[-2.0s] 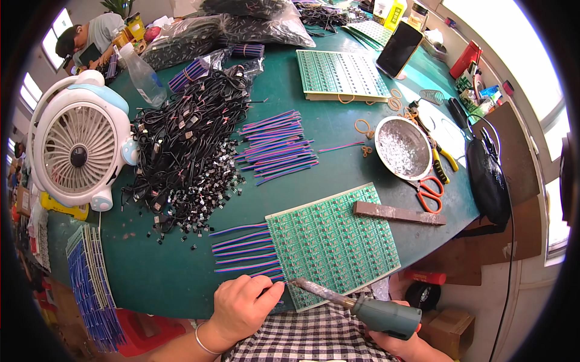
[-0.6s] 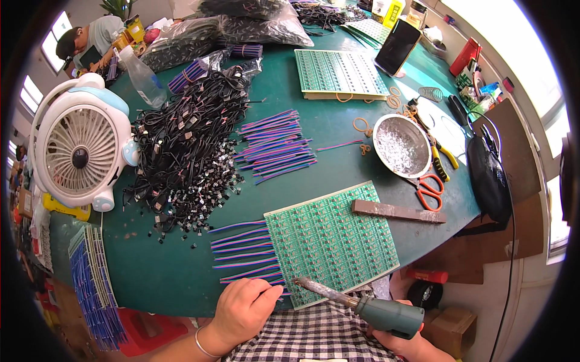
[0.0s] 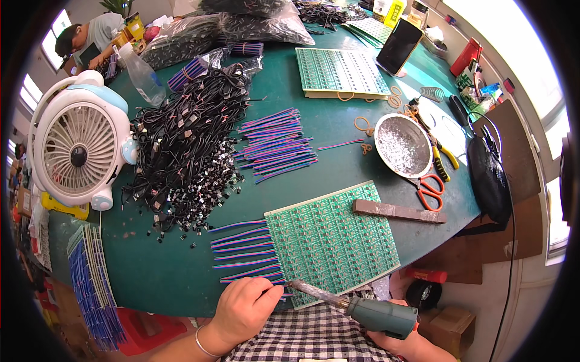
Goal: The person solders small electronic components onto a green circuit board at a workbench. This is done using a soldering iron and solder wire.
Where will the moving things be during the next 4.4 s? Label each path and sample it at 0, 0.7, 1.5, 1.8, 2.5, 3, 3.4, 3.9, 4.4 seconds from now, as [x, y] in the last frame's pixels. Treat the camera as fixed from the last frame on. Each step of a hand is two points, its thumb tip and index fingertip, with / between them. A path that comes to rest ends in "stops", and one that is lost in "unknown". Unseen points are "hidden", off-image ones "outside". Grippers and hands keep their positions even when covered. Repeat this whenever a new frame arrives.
green soldering gun: [370, 313] [371, 313] [372, 316] [377, 313] [378, 311] [386, 307] [382, 315] [374, 316] [375, 317]
right hand: [366, 329]/[364, 318] [367, 328]/[365, 319] [368, 332]/[366, 323] [370, 333]/[369, 323] [371, 330]/[369, 316] [381, 329]/[378, 306] [380, 336]/[376, 314] [370, 333]/[366, 323] [371, 334]/[370, 324]

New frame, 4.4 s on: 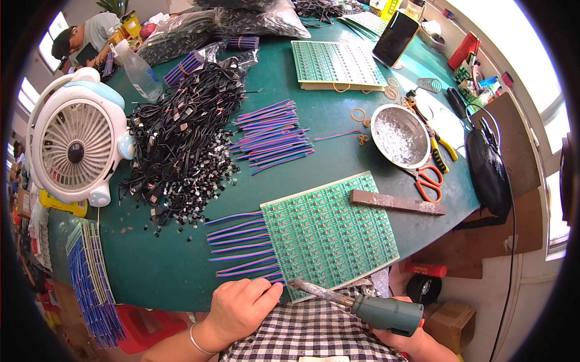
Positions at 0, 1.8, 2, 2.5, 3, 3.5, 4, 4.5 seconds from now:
green soldering gun: [374, 310] [375, 310] [381, 308] [378, 310] [386, 303] [388, 307] [376, 315] [377, 315]
few blue-pink ribbon wires: [278, 281] [278, 282] [279, 282] [279, 282] [278, 298] [281, 293] [280, 288] [280, 287]
right hand: [371, 328]/[369, 318] [373, 328]/[370, 318] [377, 329]/[374, 317] [373, 330]/[371, 315] [382, 325]/[378, 304] [384, 330]/[381, 307] [373, 332]/[370, 321] [372, 329]/[369, 321]

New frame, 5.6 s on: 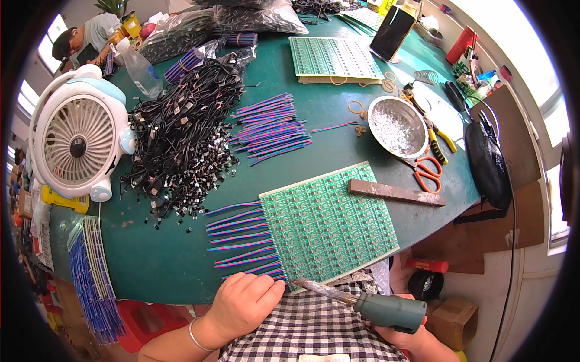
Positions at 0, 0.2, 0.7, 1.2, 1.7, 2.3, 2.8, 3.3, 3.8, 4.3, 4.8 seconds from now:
green soldering gun: [378, 309] [377, 309] [374, 308] [395, 290] [402, 281] [402, 283] [396, 279] [403, 277] [399, 278] [399, 292] [399, 303]
bunch of blue-pink ribbon wires: hidden hidden hidden hidden hidden [262, 85] [220, 165] [247, 97] [210, 173] [265, 292] [282, 313]
few blue-pink ribbon wires: [279, 279] [279, 279] [280, 278] [256, 287] [256, 287] [256, 287] [256, 287] [256, 287] [256, 287] hidden hidden
right hand: [374, 324]/[370, 316] [374, 326]/[371, 317] [373, 327]/[370, 315] [390, 314]/[389, 286] [395, 304]/[397, 274] [392, 310]/[394, 277] [389, 305]/[390, 273] [394, 303]/[396, 270] [390, 304]/[392, 271] [393, 315]/[392, 285] [396, 326]/[389, 303]

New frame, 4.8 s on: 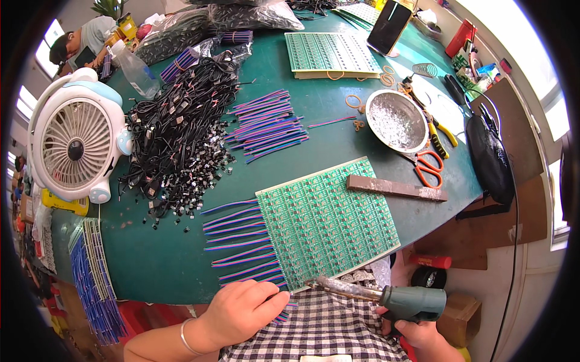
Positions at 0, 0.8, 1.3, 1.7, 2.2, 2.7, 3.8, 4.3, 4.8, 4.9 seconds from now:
green soldering gun: [401, 301] [378, 310] [379, 311] [380, 312] [382, 313] [405, 293] [382, 303] [459, 222] [447, 177] [432, 181]
bunch of blue-pink ribbon wires: [282, 313] [284, 309] [283, 310] [282, 311] [282, 311] [283, 311] [281, 312] [268, 311] [270, 266] [273, 260]
left hand: [275, 307]/[284, 299] [275, 301]/[283, 292] [275, 301]/[283, 293] [275, 301]/[283, 293] [275, 301]/[283, 293] [275, 302]/[283, 293] [272, 304]/[284, 294] [268, 303]/[278, 295] [286, 263]/[296, 252] [290, 260]/[298, 247]
right hand: [397, 325]/[390, 302] [375, 323]/[372, 315] [375, 324]/[372, 317] [376, 326]/[373, 319] [377, 327]/[372, 319] [396, 319]/[392, 289] [385, 322]/[379, 306] [450, 250]/[446, 225] [444, 203]/[444, 176] [430, 211]/[428, 180]

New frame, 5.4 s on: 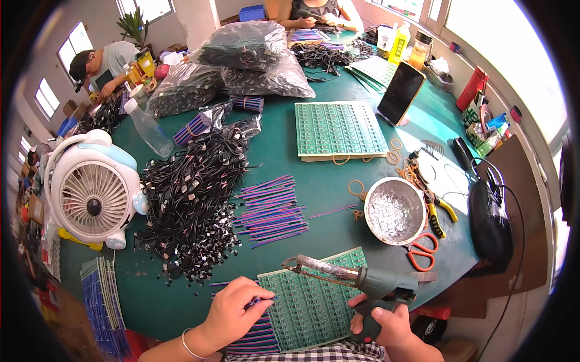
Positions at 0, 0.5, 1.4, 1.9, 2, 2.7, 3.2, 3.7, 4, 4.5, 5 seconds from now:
green soldering gun: [376, 282] [363, 310] [356, 314] [354, 315] [358, 315] [354, 316] [375, 304] [380, 299] [377, 301] [375, 304] [363, 323]
bunch of blue-pink ribbon wires: [255, 304] [269, 298] [271, 297] [271, 298] [271, 299] [271, 299] [269, 297] [242, 304] [271, 322] [264, 304] [273, 298]
single blue-pink ribbon wire: [266, 299] [271, 279] [273, 278] [273, 279] [273, 279] [273, 279] [270, 278] [222, 282] stops
single blue-pink ribbon wire: hidden hidden hidden hidden hidden hidden hidden hidden hidden [281, 306] [273, 283]
left hand: [269, 304]/[269, 296] [259, 294]/[270, 283] [262, 291]/[271, 281] [265, 291]/[272, 283] [266, 291]/[272, 283] [266, 291]/[271, 283] [266, 290]/[271, 283] [257, 300]/[266, 284] [280, 309]/[288, 300] [277, 310]/[275, 305] [263, 297]/[270, 289]
right hand: [378, 310]/[364, 293] [359, 328]/[356, 322] [351, 333]/[354, 315] [352, 333]/[355, 316] [353, 334]/[356, 316] [351, 335]/[354, 318] [363, 326]/[362, 318] [370, 323]/[366, 308] [370, 326]/[370, 299] [369, 328]/[369, 302] [358, 339]/[362, 324]

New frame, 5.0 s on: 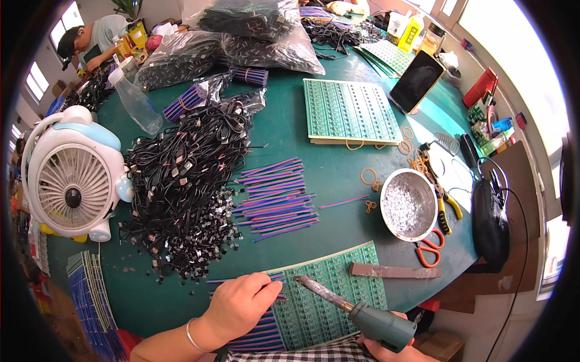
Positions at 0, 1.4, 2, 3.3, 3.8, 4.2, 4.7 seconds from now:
green soldering gun: [371, 320] [362, 321] [362, 323] [359, 318] [459, 279] [428, 287] [386, 309]
bunch of blue-pink ribbon wires: [277, 297] [280, 297] [281, 298] [279, 297] [277, 296] [277, 334] [272, 309]
single blue-pink ribbon wire: [276, 280] [278, 278] [278, 277] [277, 277] [276, 278] [252, 284] [252, 284]
left hand: [266, 295]/[275, 287] [271, 294]/[277, 286] [271, 293]/[278, 286] [269, 295]/[277, 287] [267, 294]/[276, 287] [287, 320]/[299, 307] [286, 317]/[286, 304]
right hand: [365, 337]/[370, 321] [357, 339]/[365, 319] [358, 341]/[366, 321] [356, 337]/[361, 319] [435, 300]/[440, 282] [414, 316]/[420, 289] [380, 333]/[384, 305]

